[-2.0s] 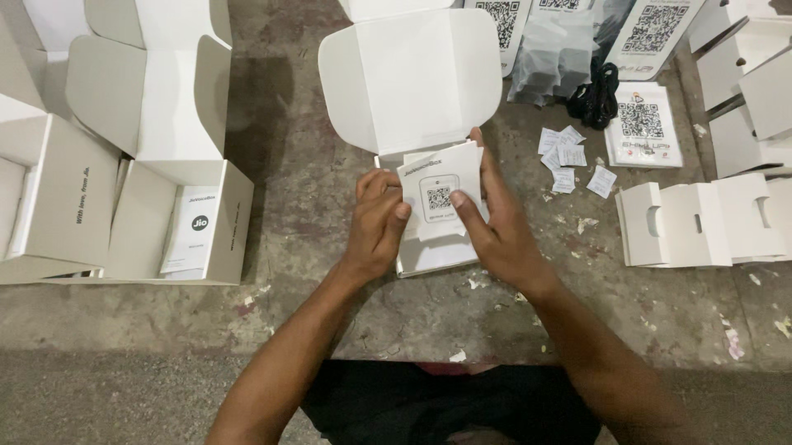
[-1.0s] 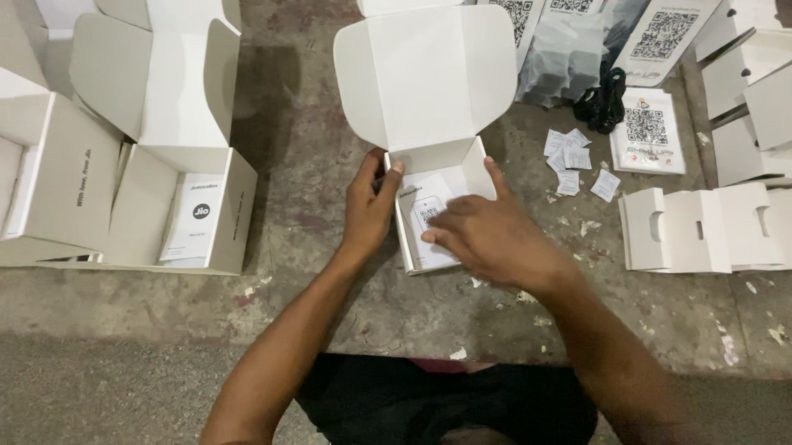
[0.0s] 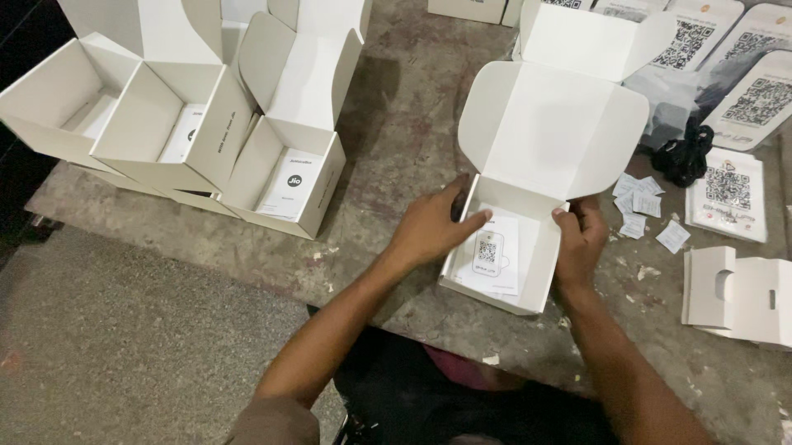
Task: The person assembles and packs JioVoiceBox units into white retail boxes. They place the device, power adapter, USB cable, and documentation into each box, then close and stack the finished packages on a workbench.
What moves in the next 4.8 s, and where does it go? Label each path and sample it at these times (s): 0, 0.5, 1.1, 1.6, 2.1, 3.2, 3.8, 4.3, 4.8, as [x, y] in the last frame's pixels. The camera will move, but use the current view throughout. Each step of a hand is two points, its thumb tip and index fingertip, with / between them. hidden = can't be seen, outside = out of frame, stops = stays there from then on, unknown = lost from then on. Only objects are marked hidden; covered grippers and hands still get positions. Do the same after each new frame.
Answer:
white retail box with open lid: [510, 220] [342, 189] [260, 123] [278, 131] [278, 138] stops
white retail box with open lid: [68, 99] [68, 99] [68, 99] [68, 99] [68, 99] [57, 83] [56, 84] [25, 91] [253, 137]
left hand: [480, 209]/[468, 176] [286, 194]/[276, 162] [210, 111]/[197, 83] [225, 114]/[210, 79] [200, 111]/[193, 93] [99, 168]/[41, 129] [90, 163]/[53, 156] [96, 160]/[39, 122] unknown
right hand: [558, 213]/[556, 195] [531, 216]/[524, 192] [498, 226]/[498, 202] [493, 228]/[495, 203] [480, 239]/[484, 210] [474, 241]/[476, 218] [474, 246]/[477, 220] [474, 248]/[477, 222] [482, 242]/[485, 217]

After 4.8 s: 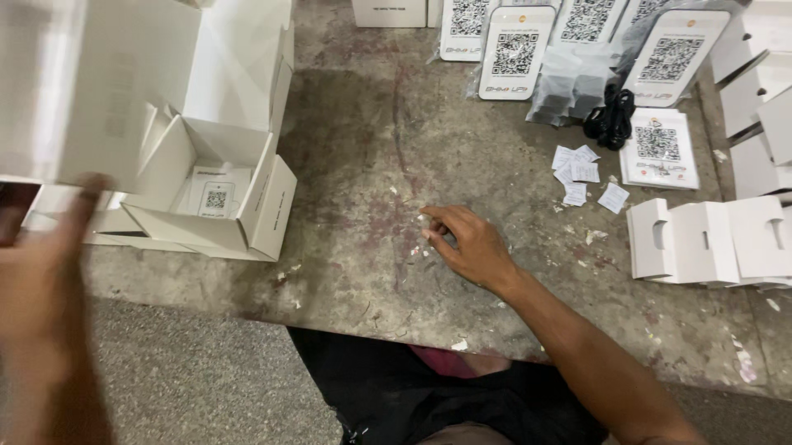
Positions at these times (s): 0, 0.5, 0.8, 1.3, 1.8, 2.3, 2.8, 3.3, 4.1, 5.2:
white retail box with open lid: [177, 175] [443, 179] [448, 188] [440, 187] [446, 190] stops
folded white cardboard insert: [700, 241] [700, 241] [700, 241] [700, 241] [700, 241] [700, 241] [700, 241] [707, 230] [703, 240] [559, 279]
right hand: [426, 233]/[426, 210] [493, 195]/[511, 152] [480, 191]/[491, 155] [473, 193]/[487, 156] [445, 248]/[434, 206] [480, 209]/[481, 203] [696, 266]/[705, 264] [715, 256]/[733, 261] [731, 258]/[755, 258] [597, 261]/[609, 254]

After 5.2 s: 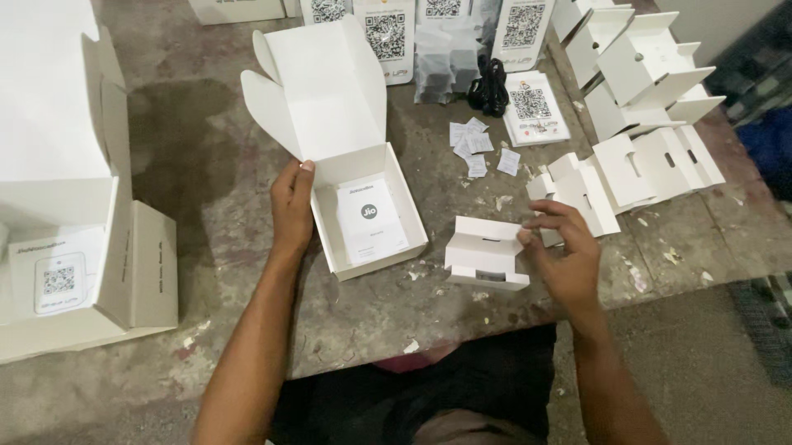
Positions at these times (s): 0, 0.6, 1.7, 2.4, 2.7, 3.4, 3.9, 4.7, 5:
folded white cardboard insert: [486, 255] [489, 240] [364, 200] stops
right hand: [517, 234]/[525, 225] [496, 272]/[509, 244] [377, 223]/[375, 188] [376, 226]/[361, 199] [367, 230]/[354, 196] [408, 175]/[430, 196] [437, 138]/[444, 153] [496, 87]/[510, 78] [507, 78]/[518, 65]

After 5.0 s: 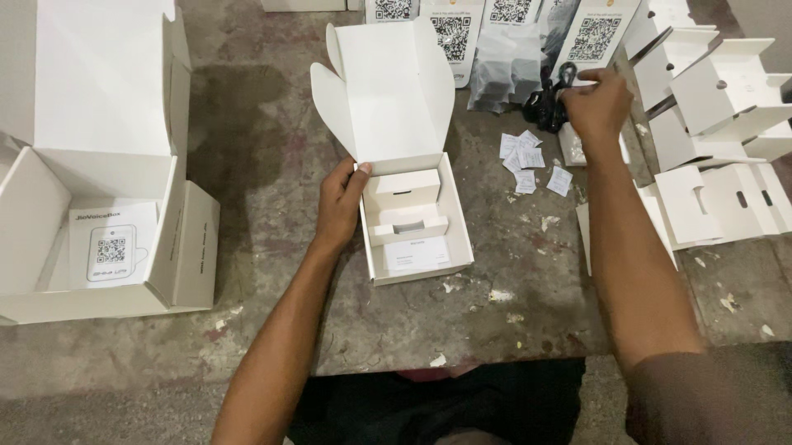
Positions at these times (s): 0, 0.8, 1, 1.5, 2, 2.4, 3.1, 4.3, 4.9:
coiled black USB cable: [563, 89] [418, 199] [401, 212] stops
small white sachet: [559, 182] [559, 182] [559, 182] [559, 182] [559, 182] [559, 182] [558, 168] [412, 211] [421, 212]
right hand: [566, 91]/[580, 78] [434, 215]/[418, 187] [415, 214]/[405, 184] [404, 234]/[428, 206] [407, 243]/[419, 203] [454, 187]/[461, 183] [548, 171]/[552, 158] [423, 214]/[414, 207] [402, 236]/[408, 225]

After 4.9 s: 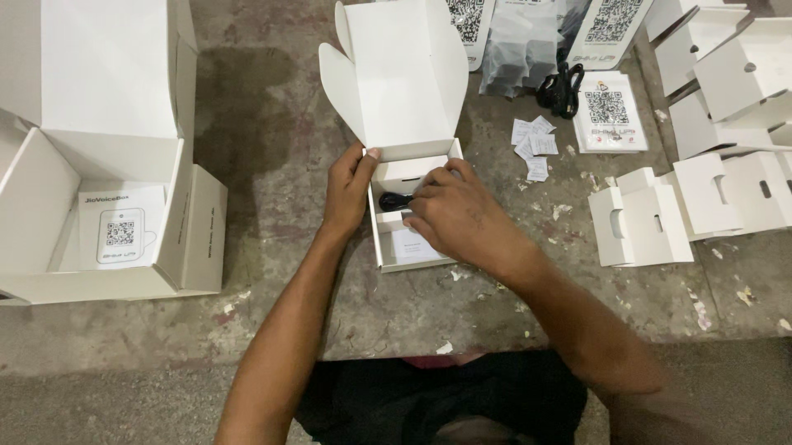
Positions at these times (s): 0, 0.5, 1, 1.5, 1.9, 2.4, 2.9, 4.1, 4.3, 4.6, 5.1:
white retail box with open lid: [420, 193] [421, 194] [423, 192] [421, 192] [421, 193] [424, 192] [433, 188] [437, 193] stops
power adapter in translucent bag: [541, 64] [541, 64] [541, 64] [541, 64] [541, 64] [539, 58] [538, 71] [460, 192] [456, 187] [453, 189] [448, 189]
left hand: [375, 150]/[384, 153] [374, 151]/[386, 148] [375, 152]/[385, 155] [373, 152]/[384, 147] [374, 152]/[386, 148] [375, 152]/[388, 150] [386, 151]/[395, 152] [438, 173]/[441, 155] [431, 173]/[433, 158] [448, 211]/[443, 163] [373, 139]/[349, 147]
right hand: [409, 223]/[415, 213] [529, 150]/[542, 149] [557, 134]/[562, 130] [578, 94]/[588, 85] [550, 77]/[565, 55] [529, 59]/[553, 34] [513, 90]/[558, 55] [458, 192]/[457, 157] [452, 216]/[449, 163] [448, 215]/[457, 163] [455, 212]/[460, 165]

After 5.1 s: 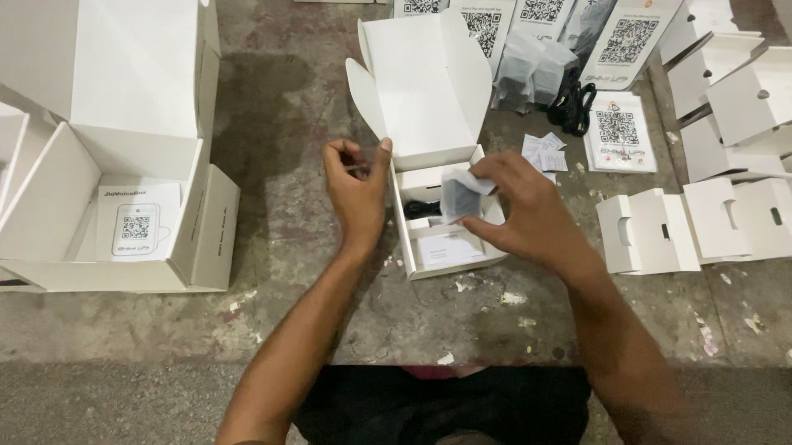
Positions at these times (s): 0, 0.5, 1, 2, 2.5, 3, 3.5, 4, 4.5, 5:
power adapter in translucent bag: [462, 198] [443, 209] [443, 213] [439, 205] [439, 202] [435, 202] [433, 203] stops
left hand: [389, 147]/[365, 153] [400, 150]/[406, 159] [398, 151]/[406, 153] [399, 149]/[404, 157] [399, 151]/[405, 151] [401, 152]/[407, 146] stops
right hand: [465, 221]/[472, 176] [445, 229]/[444, 185] [446, 231]/[441, 190] [443, 225]/[440, 182] [443, 224]/[438, 180] [439, 221]/[429, 180] [427, 218]/[435, 180] [520, 177]/[522, 173] [539, 165]/[541, 156] [600, 53]/[696, 5]

